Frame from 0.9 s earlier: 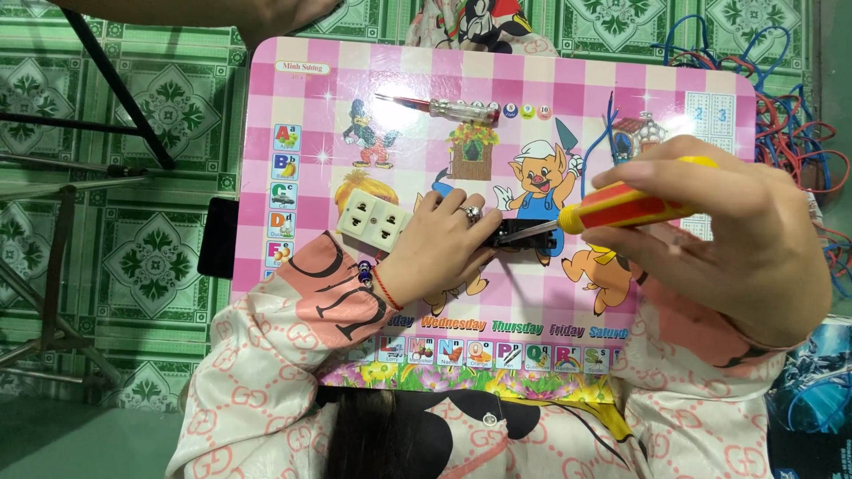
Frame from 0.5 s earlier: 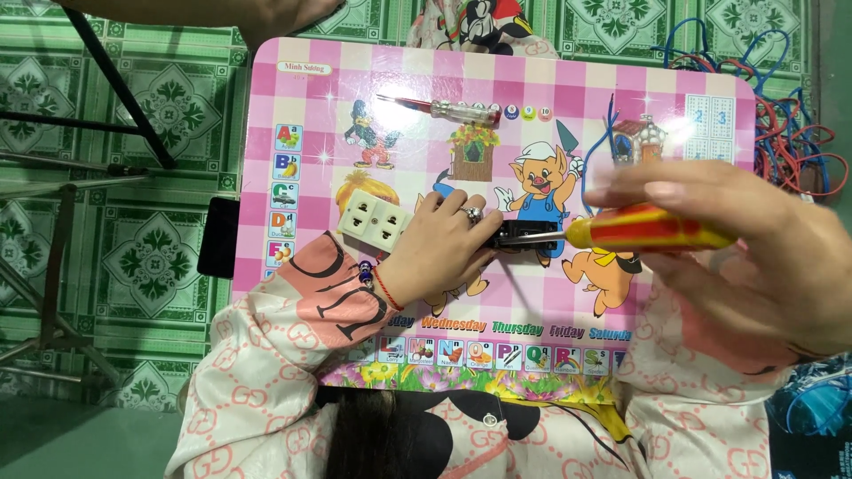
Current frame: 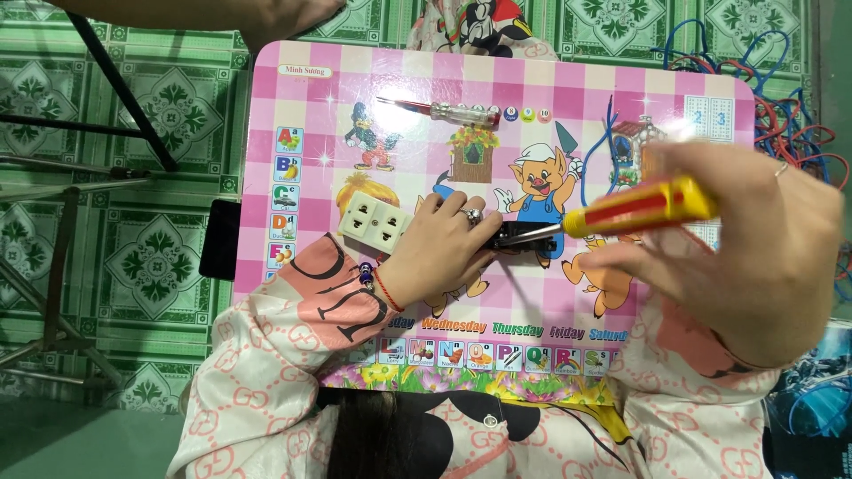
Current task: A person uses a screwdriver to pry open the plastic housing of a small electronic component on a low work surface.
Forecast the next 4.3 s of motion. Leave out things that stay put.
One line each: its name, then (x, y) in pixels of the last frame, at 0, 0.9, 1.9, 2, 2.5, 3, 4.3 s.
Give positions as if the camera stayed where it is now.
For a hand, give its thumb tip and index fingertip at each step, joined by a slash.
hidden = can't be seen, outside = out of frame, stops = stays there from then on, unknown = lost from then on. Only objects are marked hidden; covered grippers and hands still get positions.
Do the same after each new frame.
yellow and red screwdriver: (615, 214) (617, 208) (573, 219) (570, 221) (599, 223) (595, 232) (579, 270)
right hand: (581, 275)/(673, 156) (614, 223)/(659, 153) (574, 254)/(606, 200) (559, 246)/(601, 192) (622, 242)/(662, 190) (614, 251)/(655, 205) (599, 306)/(638, 268)

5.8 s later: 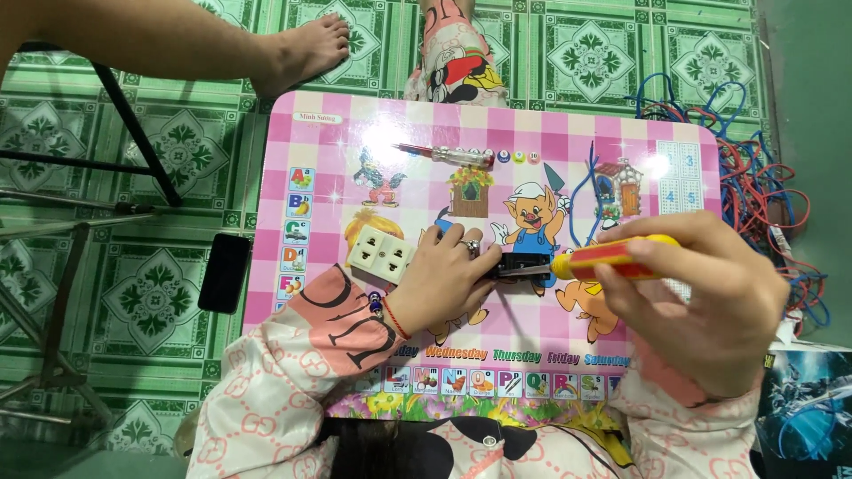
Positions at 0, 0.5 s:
yellow and red screwdriver: (595, 262) (601, 318)
right hand: (596, 267)/(614, 247) (613, 355)/(616, 322)

